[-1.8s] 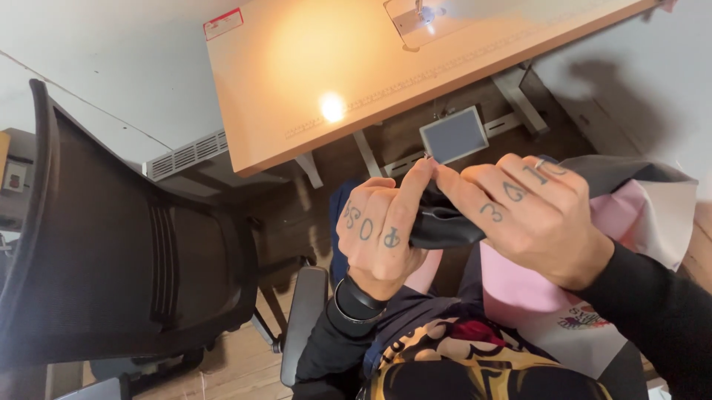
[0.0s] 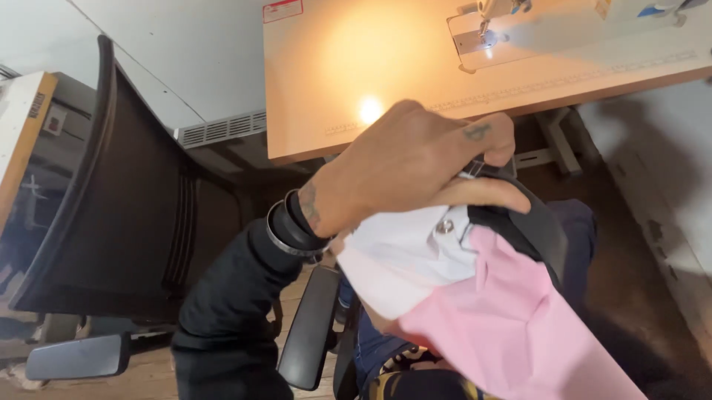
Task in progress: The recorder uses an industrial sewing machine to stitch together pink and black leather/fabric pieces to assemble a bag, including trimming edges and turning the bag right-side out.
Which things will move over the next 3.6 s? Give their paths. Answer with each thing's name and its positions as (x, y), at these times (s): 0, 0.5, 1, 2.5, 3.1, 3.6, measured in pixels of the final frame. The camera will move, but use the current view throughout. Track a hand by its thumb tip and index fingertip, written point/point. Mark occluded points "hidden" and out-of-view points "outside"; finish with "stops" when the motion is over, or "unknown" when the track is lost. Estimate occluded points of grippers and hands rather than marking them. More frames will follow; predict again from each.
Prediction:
pink, white and black leather bag: (478, 283) (532, 267) (596, 196) (495, 292) (495, 277) (360, 202)
left hand: (516, 213)/(485, 163) (566, 124)/(520, 110) (592, 29)/(585, 3) (453, 188)/(438, 195) (377, 166)/(371, 170) (238, 125)/(249, 131)

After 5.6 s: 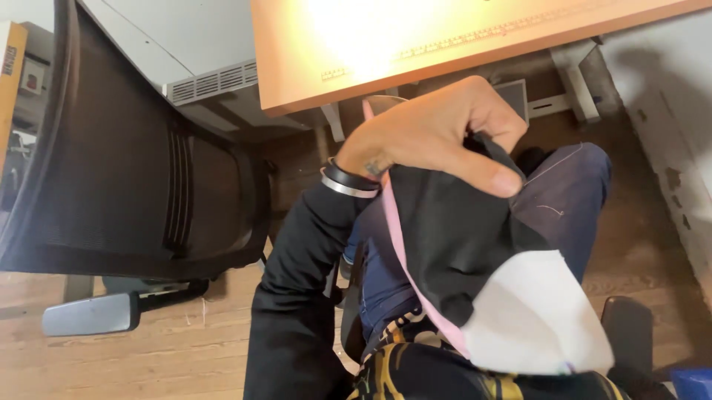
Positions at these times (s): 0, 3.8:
pink, white and black leather bag: (478, 250) (526, 266)
left hand: (510, 195)/(460, 157) (552, 209)/(527, 193)

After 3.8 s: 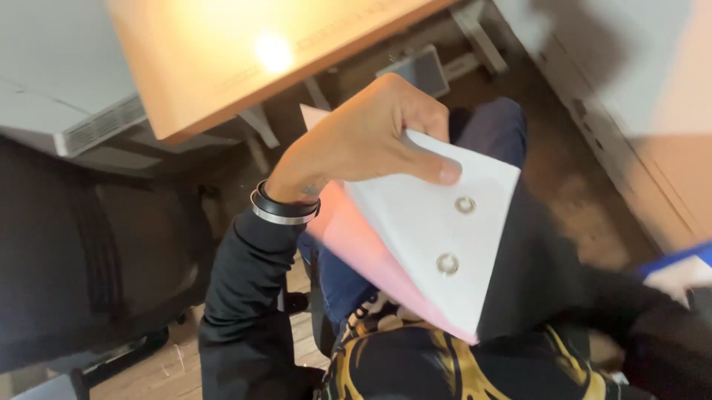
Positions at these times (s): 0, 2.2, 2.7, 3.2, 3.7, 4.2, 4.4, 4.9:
pink, white and black leather bag: (445, 239) (465, 160) (417, 178) (413, 155) (416, 158) (413, 117) (414, 113) (421, 126)
left hand: (457, 179)/(436, 168) (287, 94)/(295, 100) (409, 172)/(393, 168) (416, 184)/(403, 175) (418, 188)/(404, 176) (409, 182)/(412, 167) (408, 188)/(408, 177) (409, 204)/(389, 206)

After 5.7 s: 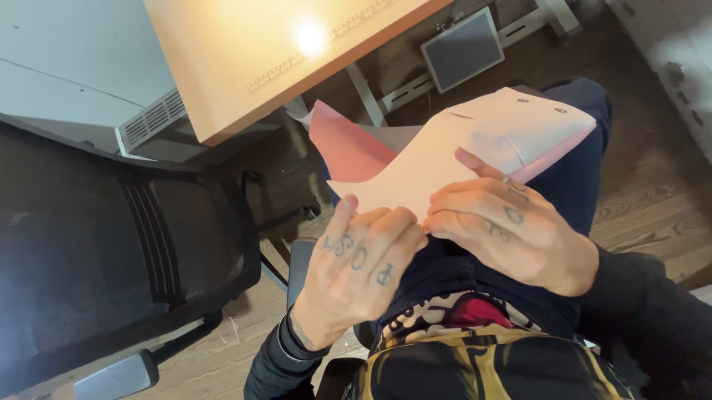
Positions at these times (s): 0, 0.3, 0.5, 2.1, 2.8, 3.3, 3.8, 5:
pink, white and black leather bag: (445, 156) (443, 157) (443, 161) (413, 240) (405, 224) (432, 205) (427, 211) (429, 184)
left hand: (416, 242)/(415, 224) (409, 252)/(399, 239) (404, 264)/(391, 252) (319, 287)/(313, 269) (338, 275)/(337, 252) (341, 273)/(343, 250) (328, 240)/(326, 224) (345, 211)/(354, 199)
right hand: (439, 235)/(429, 216) (441, 234)/(432, 217) (442, 255)/(431, 236) unknown

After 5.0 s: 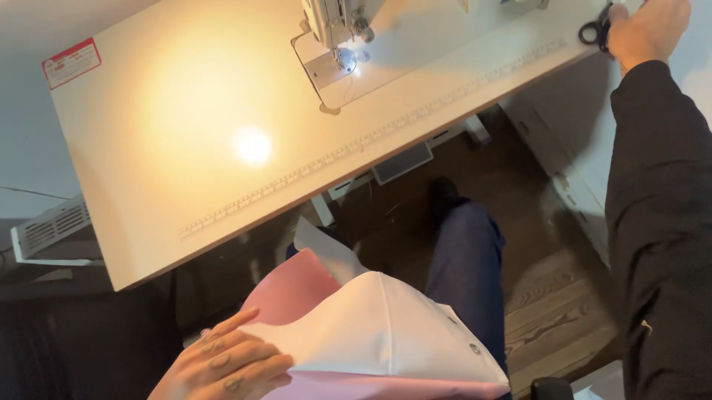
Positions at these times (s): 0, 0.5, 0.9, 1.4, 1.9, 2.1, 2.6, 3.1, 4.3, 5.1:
pink, white and black leather bag: (367, 328) (336, 258) (313, 282) (362, 274) (365, 274) (362, 277) (363, 270) (355, 274) (355, 282) (348, 281)
black-handled scissors: (601, 29) (566, 45) hidden hidden hidden hidden hidden hidden hidden hidden
left hand: (281, 370)/(290, 357) (264, 331)/(270, 318) (256, 339)/(266, 320) (250, 360)/(246, 335) (238, 347)/(236, 321) (235, 363)/(230, 337) (228, 374)/(216, 355) (215, 380)/(205, 362) outside/(232, 380) outside/(215, 373)
right hand: (622, 7)/(636, 1) (559, 51)/(575, 49) (386, 234)/(378, 230) (353, 258)/(346, 255) (368, 270)/(360, 267) (367, 276)/(359, 273) (364, 288)/(356, 284) stops

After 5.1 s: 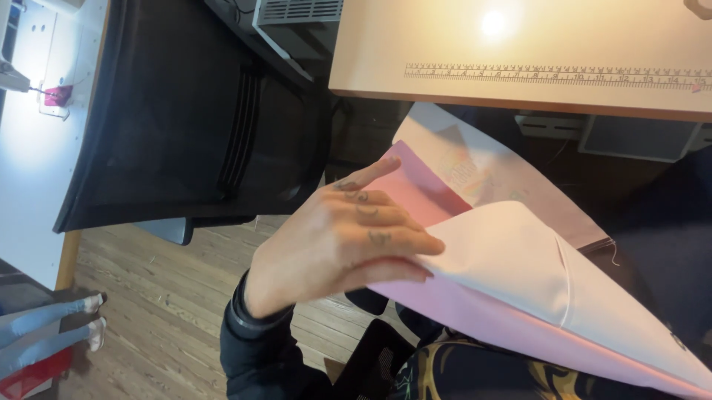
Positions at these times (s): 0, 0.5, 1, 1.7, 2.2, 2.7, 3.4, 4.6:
left hand: (425, 282)/(432, 256) (432, 296)/(433, 285) (413, 262)/(414, 245) (423, 277)/(416, 261) (423, 272)/(423, 255) (438, 280)/(455, 243) (440, 268)/(442, 256) (498, 278)/(503, 263)
right hand: (493, 264)/(484, 252) (492, 265)/(482, 253) (495, 270)/(485, 257) (499, 277)/(488, 263) (500, 280)/(489, 265) (504, 282)/(493, 266) (506, 285)/(493, 268) (523, 294)/(511, 276)

